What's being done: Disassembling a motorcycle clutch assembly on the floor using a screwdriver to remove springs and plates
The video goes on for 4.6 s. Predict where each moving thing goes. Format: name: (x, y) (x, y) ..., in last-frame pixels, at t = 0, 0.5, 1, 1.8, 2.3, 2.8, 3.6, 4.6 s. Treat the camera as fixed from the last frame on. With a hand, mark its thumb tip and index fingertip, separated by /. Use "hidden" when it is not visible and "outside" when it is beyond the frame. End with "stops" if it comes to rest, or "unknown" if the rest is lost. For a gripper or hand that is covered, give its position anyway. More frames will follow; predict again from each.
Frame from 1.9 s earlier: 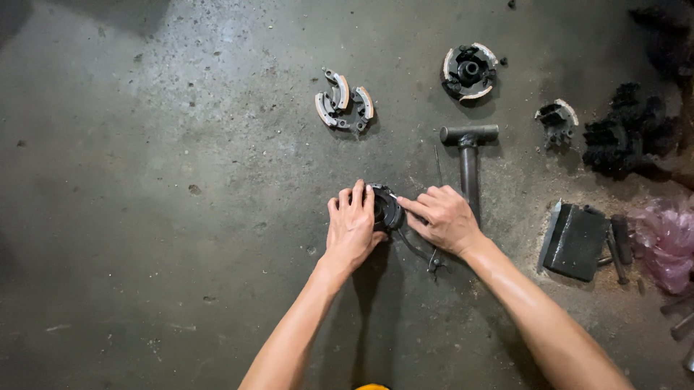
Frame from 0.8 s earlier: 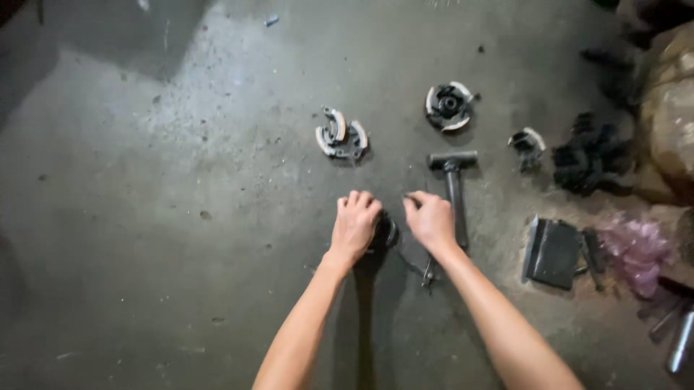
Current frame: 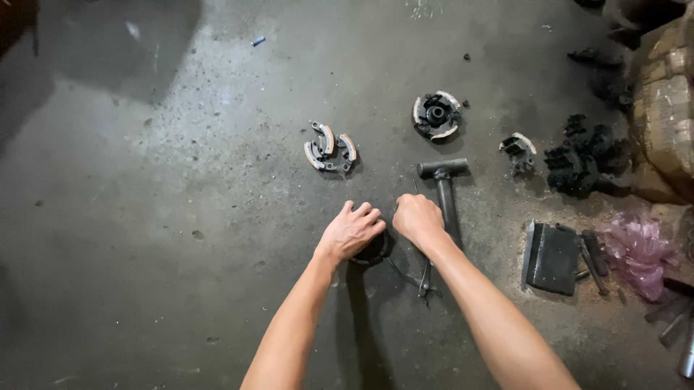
screwdriver with thick black handle: (402, 209) (400, 211) (401, 234) (404, 226) (409, 252) (407, 217) (403, 214) (387, 219)
left hand: (369, 228)/(375, 223) (367, 262)/(375, 209) (367, 263)/(359, 214) (366, 221)/(363, 212) (366, 218)/(361, 216) (364, 212)/(365, 213) (364, 262)/(385, 207) (379, 256)/(354, 209)
right hand: (402, 211)/(402, 216) (400, 216)/(397, 213) (396, 230)/(393, 225) (392, 221)/(381, 214) (383, 218)/(385, 222) (406, 224)/(401, 226) (406, 222)/(403, 225) (377, 217)/(375, 212)

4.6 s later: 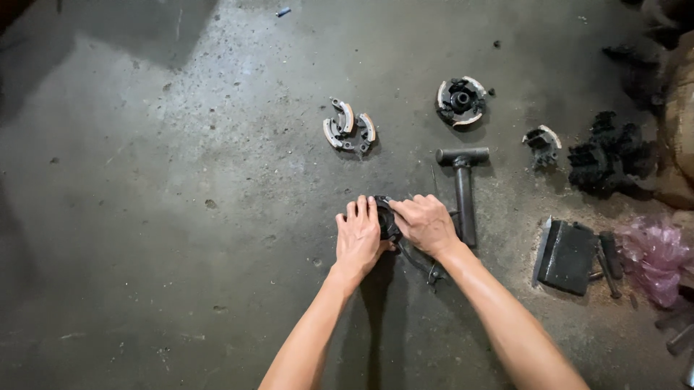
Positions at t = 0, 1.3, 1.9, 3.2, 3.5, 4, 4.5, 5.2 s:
screwdriver with thick black handle: (403, 212) (397, 210) (429, 199) (433, 209) stops
dark metal pliers: (430, 272) (430, 272) (430, 272) (420, 265) (468, 247) (414, 249) (401, 250) (398, 254)
left hand: (392, 249)/(370, 200) (380, 214)/(379, 212) (380, 209)/(381, 208) (348, 201)/(351, 199) (386, 251)/(367, 198) (382, 248)/(368, 194) (382, 246)/(370, 195) (369, 210)/(367, 209)
right hand: (394, 210)/(393, 204) (402, 215)/(394, 208) (420, 195)/(421, 196) (416, 278)/(435, 260) (461, 252)/(465, 241) (416, 269)/(419, 286) (395, 270)/(405, 276) (399, 270)/(406, 273)

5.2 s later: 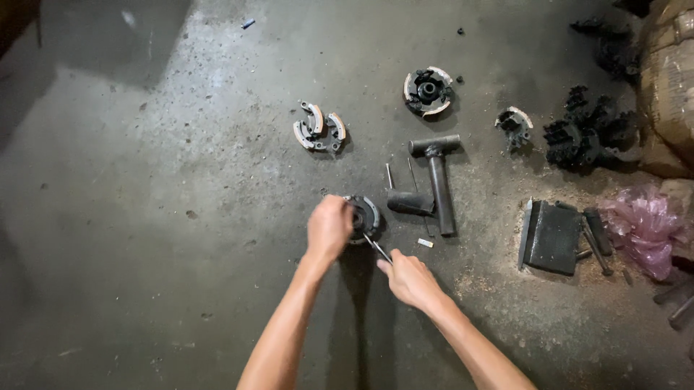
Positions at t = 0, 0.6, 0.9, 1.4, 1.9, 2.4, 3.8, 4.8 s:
dark metal pliers: (380, 250) (394, 268) stops
T-shaped steel hammer: (438, 174) (442, 170) (420, 209) (361, 223) (449, 193) (445, 192) (390, 193) (470, 180)
flat dark retaining ring plate: (358, 219) (361, 219) (358, 216) (354, 219) (351, 221) (319, 181) (319, 187) (319, 187)
left hand: (349, 211)/(347, 210) (358, 238)/(337, 198) (368, 242)/(342, 195) (370, 250)/(343, 195) (339, 213)/(334, 207) (300, 182)/(301, 175) (372, 231)/(333, 173) (360, 219)/(364, 199)
right hand: (382, 266)/(392, 269) (439, 184)/(455, 175) (405, 224)/(414, 223) (372, 248)/(367, 219) (437, 212)/(450, 192) (439, 212)/(453, 189) (388, 220)/(398, 191) (403, 226)/(405, 201)

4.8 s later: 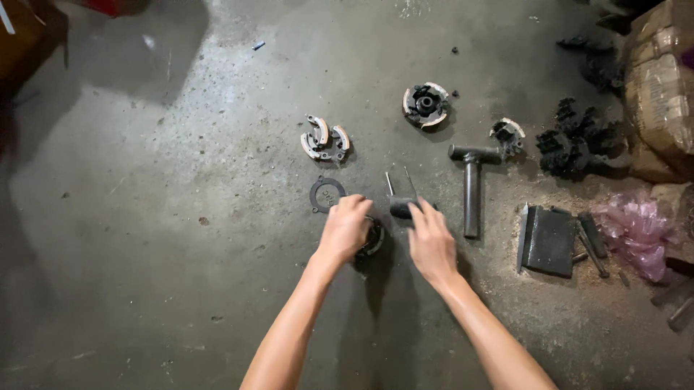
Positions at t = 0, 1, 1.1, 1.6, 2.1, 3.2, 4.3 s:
curved dark clutch shoe: hidden hidden hidden (341, 227) (303, 221) (298, 237) (298, 237)
curved dark clutch shoe: hidden hidden hidden hidden hidden (367, 214) (318, 233)
left hand: (368, 224)/(371, 205) (353, 232)/(347, 224) (348, 228)/(344, 219) (348, 230)/(341, 221) (307, 229)/(301, 220) (363, 223)/(360, 213) (324, 241)/(318, 225)
right hand: (410, 230)/(411, 206) (359, 227)/(363, 213) (368, 217)/(374, 204) (357, 228)/(356, 229) (370, 199)/(372, 189) (381, 224)/(375, 206) (371, 231)/(379, 223)

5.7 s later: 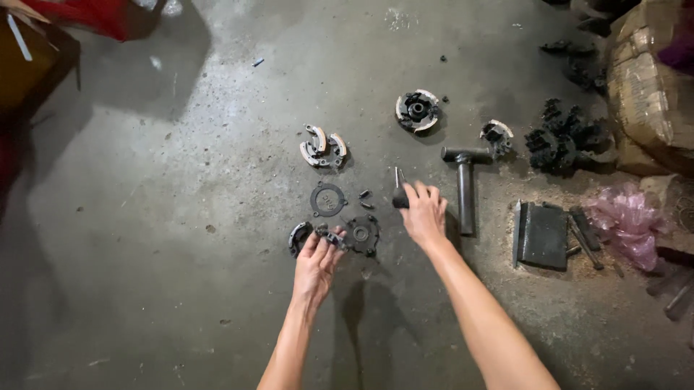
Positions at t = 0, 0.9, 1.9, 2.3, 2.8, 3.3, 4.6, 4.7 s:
screwdriver with thick black handle: (406, 198) (436, 183) stops
curved dark clutch shoe: (331, 236) (328, 236) (323, 234) (338, 274) (336, 240) (335, 253) stops
curved dark clutch shoe: hidden hidden hidden (315, 228) (315, 228) (322, 222) (322, 224) (335, 244)
thin metal rod: (403, 177) hidden (342, 231) (405, 254) hidden hidden hidden (414, 235)
left hand: (325, 239)/(324, 228) (327, 245)/(325, 226) (324, 235)/(319, 217) (341, 277)/(346, 256) (345, 255)/(339, 239) (320, 234)/(317, 227) (330, 237)/(326, 225) (335, 241)/(332, 234)
right hand: (402, 210)/(404, 186) (420, 199)/(423, 194) (359, 231)/(354, 230) (343, 279)/(357, 272) (362, 228)/(365, 229) (397, 206)/(395, 204) (332, 296)/(349, 288) (347, 253)/(355, 252)

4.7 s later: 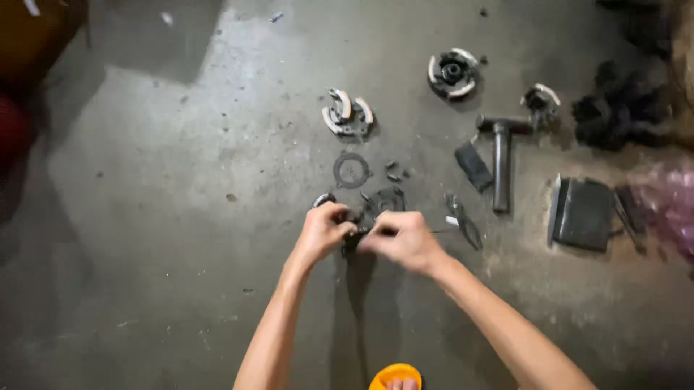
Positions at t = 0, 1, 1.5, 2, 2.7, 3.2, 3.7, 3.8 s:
curved dark clutch shoe: (323, 200) (335, 215) (349, 237) (318, 216) (326, 237) (324, 249) (324, 244) (322, 242)
curved dark clutch shoe: (352, 244) (352, 244) (352, 244) (352, 244) (342, 258) (387, 269) (445, 285) (444, 285)
curved dark clutch shoe: (352, 235) hidden hidden (329, 235) hidden hidden hidden hidden
thin metal rod: (439, 231) (427, 219) (428, 230) (418, 196) (445, 209) stops
left hand: (351, 230)/(348, 222) (335, 215)/(335, 198) (354, 245)/(355, 220) (328, 224)/(316, 210) (325, 249)/(321, 230) (314, 258)/(313, 250) (306, 259)/(304, 245) (304, 258)/(302, 242)
right hand: (365, 245)/(374, 245) (366, 217)/(361, 215) (353, 254)/(361, 241) (412, 204)/(413, 199) (353, 267)/(356, 248) (423, 266)/(423, 262) (420, 291)/(416, 283) (414, 287)/(412, 282)

